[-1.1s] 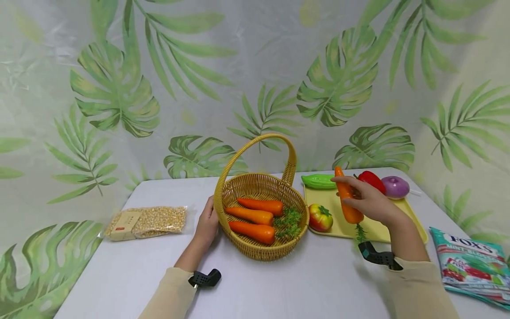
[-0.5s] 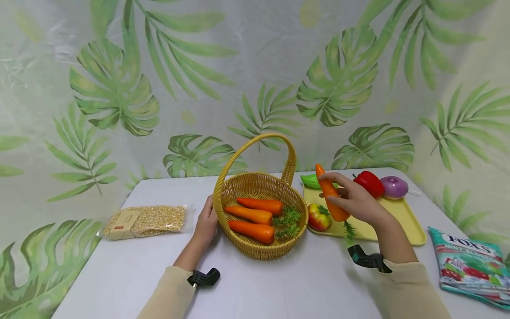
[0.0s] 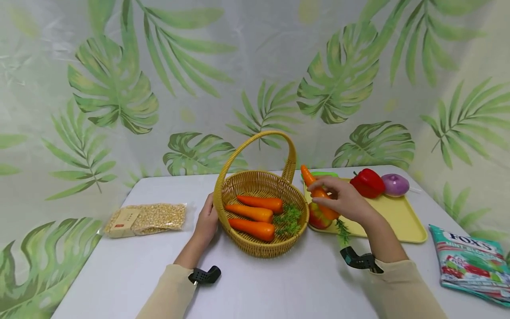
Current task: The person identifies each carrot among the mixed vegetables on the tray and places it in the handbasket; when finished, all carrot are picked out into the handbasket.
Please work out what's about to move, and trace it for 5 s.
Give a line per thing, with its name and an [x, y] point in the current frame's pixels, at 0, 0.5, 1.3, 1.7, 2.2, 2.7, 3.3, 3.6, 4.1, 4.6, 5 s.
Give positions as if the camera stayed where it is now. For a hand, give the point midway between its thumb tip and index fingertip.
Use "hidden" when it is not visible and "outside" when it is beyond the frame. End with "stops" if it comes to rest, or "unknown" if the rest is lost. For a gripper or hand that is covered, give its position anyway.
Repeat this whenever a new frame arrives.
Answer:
orange carrot with green leaves: [320, 195] [310, 196] [301, 191] [298, 188] [294, 186] [291, 186] [287, 186] [288, 185] [284, 189] [281, 191] [273, 193]
right hand: [313, 195] [305, 200] [300, 199] [297, 197] [294, 194] [292, 193] [295, 189] [296, 187] [293, 189] stops

